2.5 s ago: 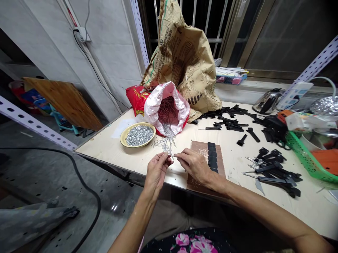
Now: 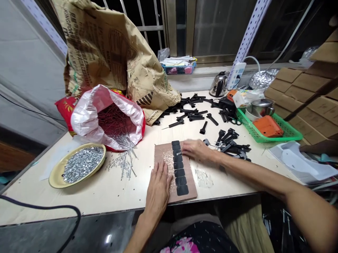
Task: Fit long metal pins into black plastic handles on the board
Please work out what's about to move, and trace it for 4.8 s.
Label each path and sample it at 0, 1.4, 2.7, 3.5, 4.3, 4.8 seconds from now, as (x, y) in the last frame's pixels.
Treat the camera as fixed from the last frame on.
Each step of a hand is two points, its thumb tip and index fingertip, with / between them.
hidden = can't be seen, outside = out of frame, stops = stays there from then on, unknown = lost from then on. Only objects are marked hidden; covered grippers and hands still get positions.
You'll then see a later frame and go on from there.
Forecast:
black plastic handle with metal pin: (181, 153) (183, 179) hidden hidden hidden hidden
black plastic handle with metal pin: (176, 124) (176, 124) (173, 128) (175, 153) (132, 179) (145, 173)
left hand: (172, 176)/(170, 163) (170, 176)/(169, 165) (138, 183)/(141, 171) (106, 177)/(108, 177) (118, 183)/(121, 182) (134, 177)/(134, 172)
right hand: (183, 154)/(183, 156) (187, 176)/(189, 178) (171, 130)/(170, 130) (173, 155)/(171, 154) (136, 182)/(132, 177) (147, 177)/(146, 173)

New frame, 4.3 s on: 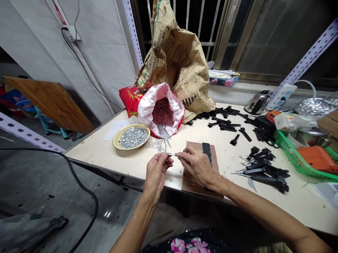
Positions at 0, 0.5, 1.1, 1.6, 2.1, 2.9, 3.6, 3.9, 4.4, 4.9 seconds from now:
black plastic handle with metal pin: (176, 156) (186, 155) (197, 157) (198, 158) (206, 155) (218, 165) (223, 166) (221, 169) (226, 169) hidden
large bunch of black handles with pins: (268, 174) (268, 174) (268, 174) (268, 174) (268, 174) (268, 174) (268, 174) (268, 174) (268, 174) (260, 165)
left hand: (169, 154)/(168, 155) (179, 155)/(177, 152) (189, 155)/(187, 155) (192, 156)/(189, 156) (198, 154)/(195, 153) (199, 164)/(197, 154) (199, 164)/(198, 154) (200, 164)/(199, 154) (198, 164)/(199, 152) (250, 179)/(247, 157)
right hand: (181, 158)/(176, 155) (188, 158)/(185, 156) (196, 158)/(196, 160) (195, 159)/(194, 165) (206, 159)/(201, 157) (217, 159)/(214, 161) (221, 164)/(218, 168) (219, 171)/(219, 175) (223, 172)/(221, 174) (264, 173)/(262, 150)

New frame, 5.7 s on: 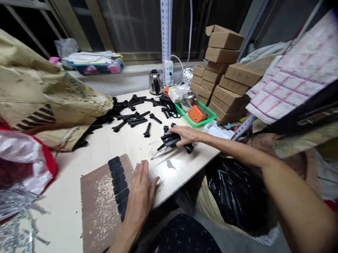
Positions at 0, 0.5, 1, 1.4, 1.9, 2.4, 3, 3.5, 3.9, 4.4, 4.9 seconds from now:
large bunch of black handles with pins: (176, 141) (203, 139) (237, 185) hidden hidden hidden hidden hidden hidden hidden hidden
small bunch of black handles with pins: (168, 130) (168, 130) (168, 130) (167, 134) (174, 134) (251, 183) hidden hidden hidden hidden hidden
left hand: (158, 179)/(147, 161) (160, 182)/(149, 163) (163, 183)/(154, 163) (158, 182)/(149, 166) (163, 182)/(153, 164) (181, 199)/(182, 183) (185, 203)/(189, 188) (183, 202)/(186, 187) (179, 211)/(182, 196) (106, 247)/(110, 224) (44, 241)/(36, 223)
right hand: (176, 145)/(168, 136) (201, 140)/(199, 134) unknown

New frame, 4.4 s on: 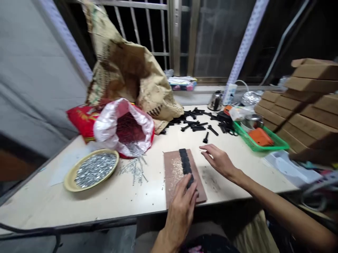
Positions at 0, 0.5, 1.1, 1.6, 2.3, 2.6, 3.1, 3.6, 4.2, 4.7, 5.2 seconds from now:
bundle of black plastic handles: (195, 126) (195, 126) (168, 144) (174, 142) (174, 142) (172, 141) (166, 143) (167, 141) (157, 148) (149, 154) (146, 160)
left hand: (194, 195)/(200, 182) (159, 173)/(160, 161) (180, 132)/(179, 133) (187, 131)/(186, 132) (182, 132)/(183, 131) (180, 132)/(181, 131) (175, 133)/(175, 133) (177, 132)/(176, 132) (168, 137)/(163, 140) (151, 148)/(150, 148) (146, 156)/(146, 153)
right hand: (204, 153)/(200, 149) (181, 129)/(183, 129) (201, 128)/(198, 127) (190, 133)/(190, 130) (188, 133)/(183, 133) (193, 124)/(189, 124) (189, 124)/(186, 123) (181, 127)/(180, 127) (171, 137)/(172, 138) (156, 150)/(157, 148) (147, 172)/(139, 163)

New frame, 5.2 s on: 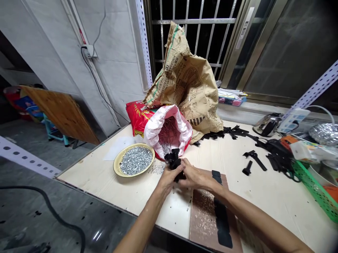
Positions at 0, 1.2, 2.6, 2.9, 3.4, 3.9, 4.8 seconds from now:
bundle of black plastic handles: (174, 162) (153, 166) (158, 170) (166, 172) (168, 172) (161, 167) (161, 168)
long metal pin: hidden hidden (174, 160) (181, 140) (174, 157) hidden hidden
left hand: (184, 164)/(183, 160) (168, 170)/(162, 166) (173, 177)/(166, 169) (177, 180)/(172, 173) (174, 180)/(173, 169) (172, 179)/(168, 172) (173, 179)/(167, 171)
right hand: (180, 180)/(174, 168) (175, 145)/(174, 142) (177, 164)/(177, 166) (181, 143)/(178, 139) (176, 156)/(174, 159) (174, 150)/(179, 151) (177, 143)/(174, 145)

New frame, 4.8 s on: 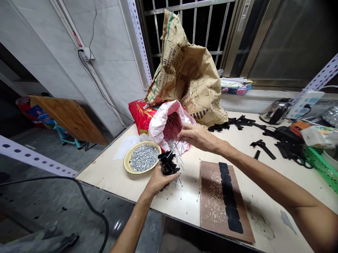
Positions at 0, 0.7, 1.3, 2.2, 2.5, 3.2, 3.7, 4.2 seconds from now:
bundle of black plastic handles: (168, 164) (164, 159) (168, 160) (169, 161) (165, 156) (171, 154) (177, 151) (180, 147)
long metal pin: hidden (181, 152) (184, 141) (176, 142) hidden hidden hidden hidden
left hand: (180, 173)/(174, 166) (178, 170)/(173, 163) (176, 169)/(170, 163) (178, 167)/(172, 160) (179, 165)/(172, 162) (186, 159)/(178, 159) (191, 155)/(184, 155) (188, 143)/(185, 141)
right hand: (181, 139)/(178, 140) (183, 150)/(185, 154) (189, 140)/(187, 141) (178, 141)/(179, 141) (173, 147)/(175, 145) (171, 145)/(171, 137) (182, 144)/(179, 140) (186, 150)/(182, 146)

